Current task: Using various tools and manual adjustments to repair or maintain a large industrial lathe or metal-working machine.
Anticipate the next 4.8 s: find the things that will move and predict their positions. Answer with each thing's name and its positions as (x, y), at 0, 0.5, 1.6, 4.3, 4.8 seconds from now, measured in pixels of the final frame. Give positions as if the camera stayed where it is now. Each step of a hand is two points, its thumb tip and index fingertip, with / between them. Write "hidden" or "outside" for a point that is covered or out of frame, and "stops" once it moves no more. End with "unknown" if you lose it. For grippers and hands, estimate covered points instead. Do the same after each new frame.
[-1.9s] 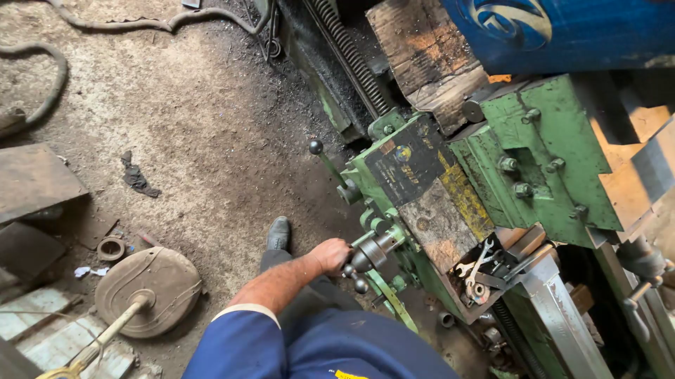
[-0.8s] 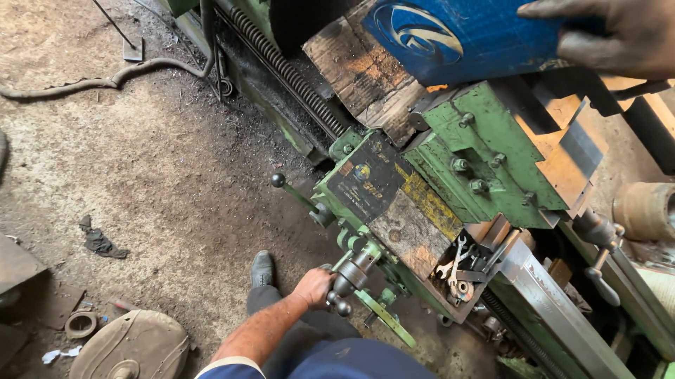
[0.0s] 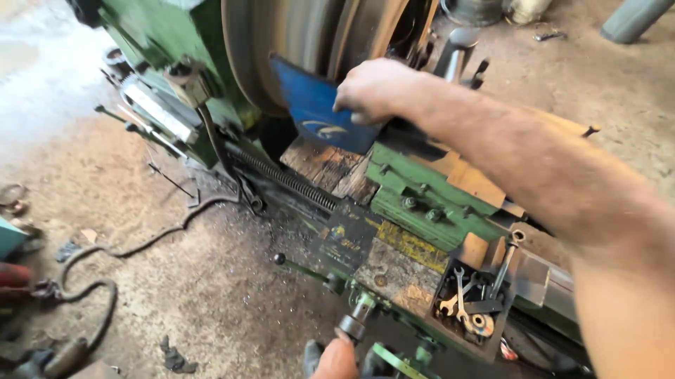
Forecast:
folded blue cardboard sheet with logo: (327, 108) (326, 120) (318, 147) (347, 148) (350, 145)
left hand: (362, 361)/(335, 332) (337, 360)/(325, 337) (347, 356)/(341, 338) unknown
right hand: (358, 119)/(338, 111) (374, 130)/(357, 128) (381, 160)/(375, 157) (378, 186)/(389, 180) (385, 181)/(393, 179)

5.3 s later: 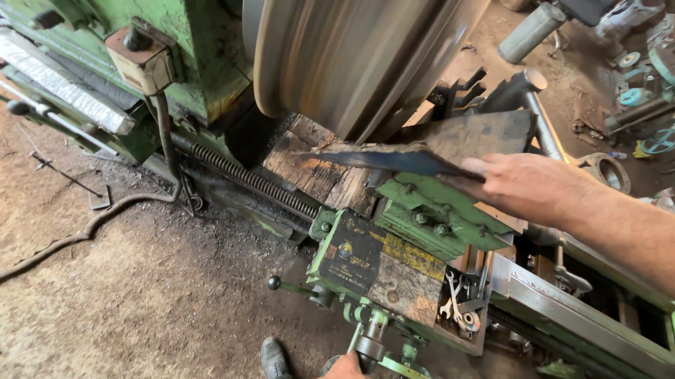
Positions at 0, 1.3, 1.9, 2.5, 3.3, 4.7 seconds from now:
folded blue cardboard sheet with logo: (417, 156) (396, 127) (392, 155) (391, 156) (376, 148) (410, 139)
right hand: (490, 190)/(436, 174) (473, 176)/(443, 151) (439, 204)/(409, 181) (433, 214)/(413, 183) (433, 188)/(450, 184) (481, 193)/(466, 172)

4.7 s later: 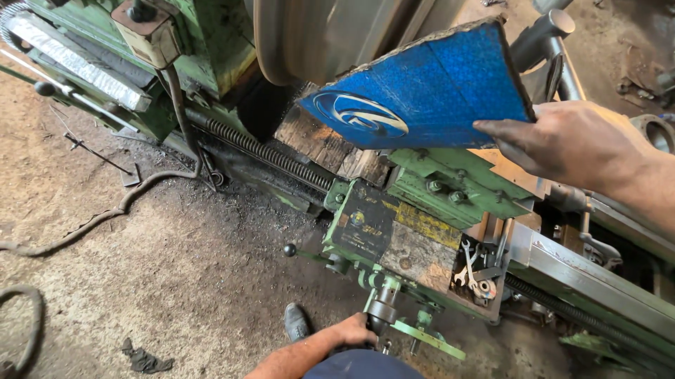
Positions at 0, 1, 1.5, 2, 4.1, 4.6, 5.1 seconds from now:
folded blue cardboard sheet with logo: (422, 93) (423, 114) (406, 102) (404, 132) (372, 118) (371, 118) (374, 123)
right hand: (499, 149)/(483, 127) (540, 169)/(480, 141) (484, 169)/(456, 141) (435, 200)/(440, 195) (434, 174)/(413, 146) (435, 169)/(412, 142) (433, 169)/(423, 151)

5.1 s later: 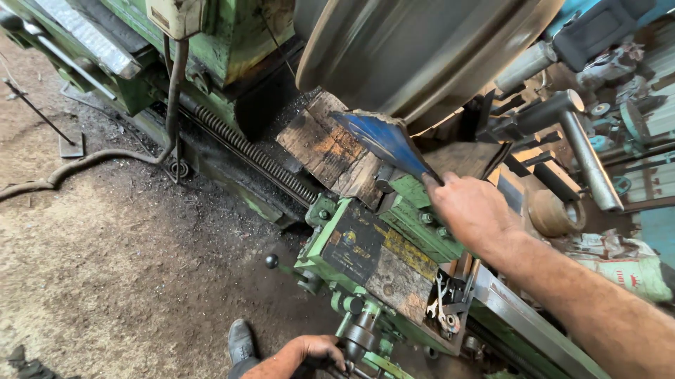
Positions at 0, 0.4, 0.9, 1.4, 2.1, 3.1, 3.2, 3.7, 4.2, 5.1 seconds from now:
folded blue cardboard sheet with logo: (395, 147) (398, 151) (405, 151) (393, 147) (399, 144) (410, 141) (414, 140) (410, 136) (411, 131) (451, 145)
steel ball-ended lathe crank handle: hidden (354, 351) (349, 349) (353, 353) (355, 353) (356, 353) (357, 354) (354, 355) (354, 347) (331, 350)
right hand: (446, 199)/(436, 181) (442, 204)/(442, 205) (445, 205)/(444, 204) (449, 200)/(445, 196) (449, 188)/(450, 188) (484, 195)/(476, 184) (485, 197)/(475, 183) (475, 190)/(465, 174) (472, 184)/(469, 174) (488, 172)/(489, 162)

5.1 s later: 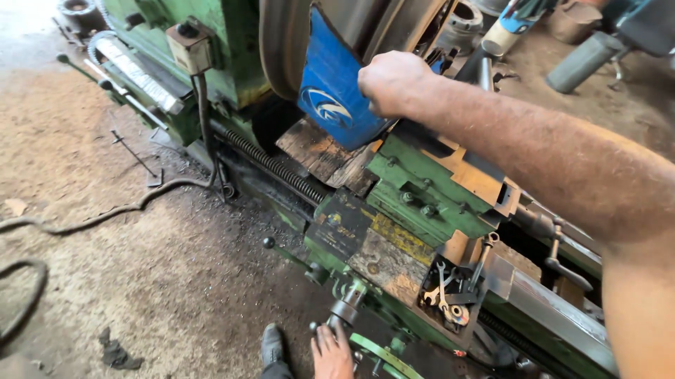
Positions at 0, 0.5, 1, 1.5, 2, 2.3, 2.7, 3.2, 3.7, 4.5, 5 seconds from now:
folded blue cardboard sheet with logo: (337, 89) (344, 99) (351, 99) (346, 100) (351, 121) (371, 139) (355, 161) (363, 198) (324, 138) (359, 71) (361, 77)
left hand: (343, 345)/(333, 324) (333, 336)/(321, 319) (339, 360)/(322, 324) (343, 363)/(322, 321) (340, 345)/(326, 320) (341, 344)/(325, 320) (339, 344)/(324, 320) (337, 346)/(324, 320) (336, 348)/(322, 321) (339, 350)/(321, 320) (340, 362)/(320, 322)
right hand: (378, 108)/(378, 100) (390, 117)/(385, 111) (397, 119)/(384, 111) (396, 125)/(384, 115) (408, 153)/(404, 144) (391, 163)/(380, 157) (414, 167)/(415, 166) (406, 236)/(406, 224) (359, 163)/(373, 166) (406, 81)/(425, 84) (404, 87)/(422, 90)

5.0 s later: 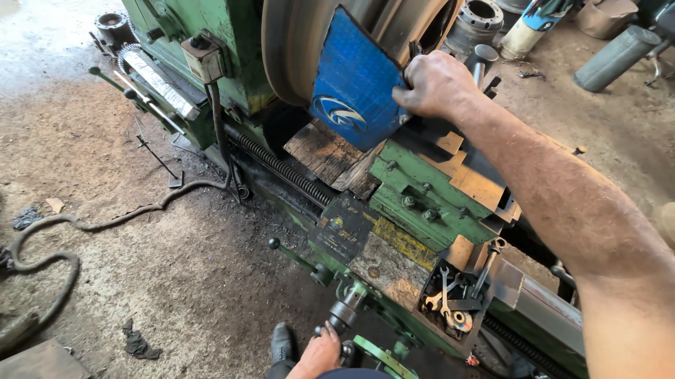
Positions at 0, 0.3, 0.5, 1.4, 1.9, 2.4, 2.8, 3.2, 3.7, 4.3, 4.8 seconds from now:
folded blue cardboard sheet with logo: (356, 82) (353, 84) (352, 88) (352, 90) (354, 95) (356, 98) (353, 97) (351, 98) (353, 96) (350, 98) (348, 99)
left hand: (343, 362)/(325, 321) (343, 365)/(324, 322) (343, 368)/(324, 322) (340, 367)/(325, 321) (337, 361)/(325, 319) (334, 362)/(325, 328) (331, 359)/(325, 337) (329, 357)/(326, 337) (326, 354)/(326, 338) (321, 349)/(328, 334) (329, 350)/(331, 340)
right hand: (399, 91)/(418, 93) (396, 96)/(413, 95) (395, 99)/(414, 98) (397, 102)/(417, 98) (398, 103)/(421, 99) (398, 103)/(422, 102) (397, 104)/(420, 104) (396, 105)/(420, 105) stops

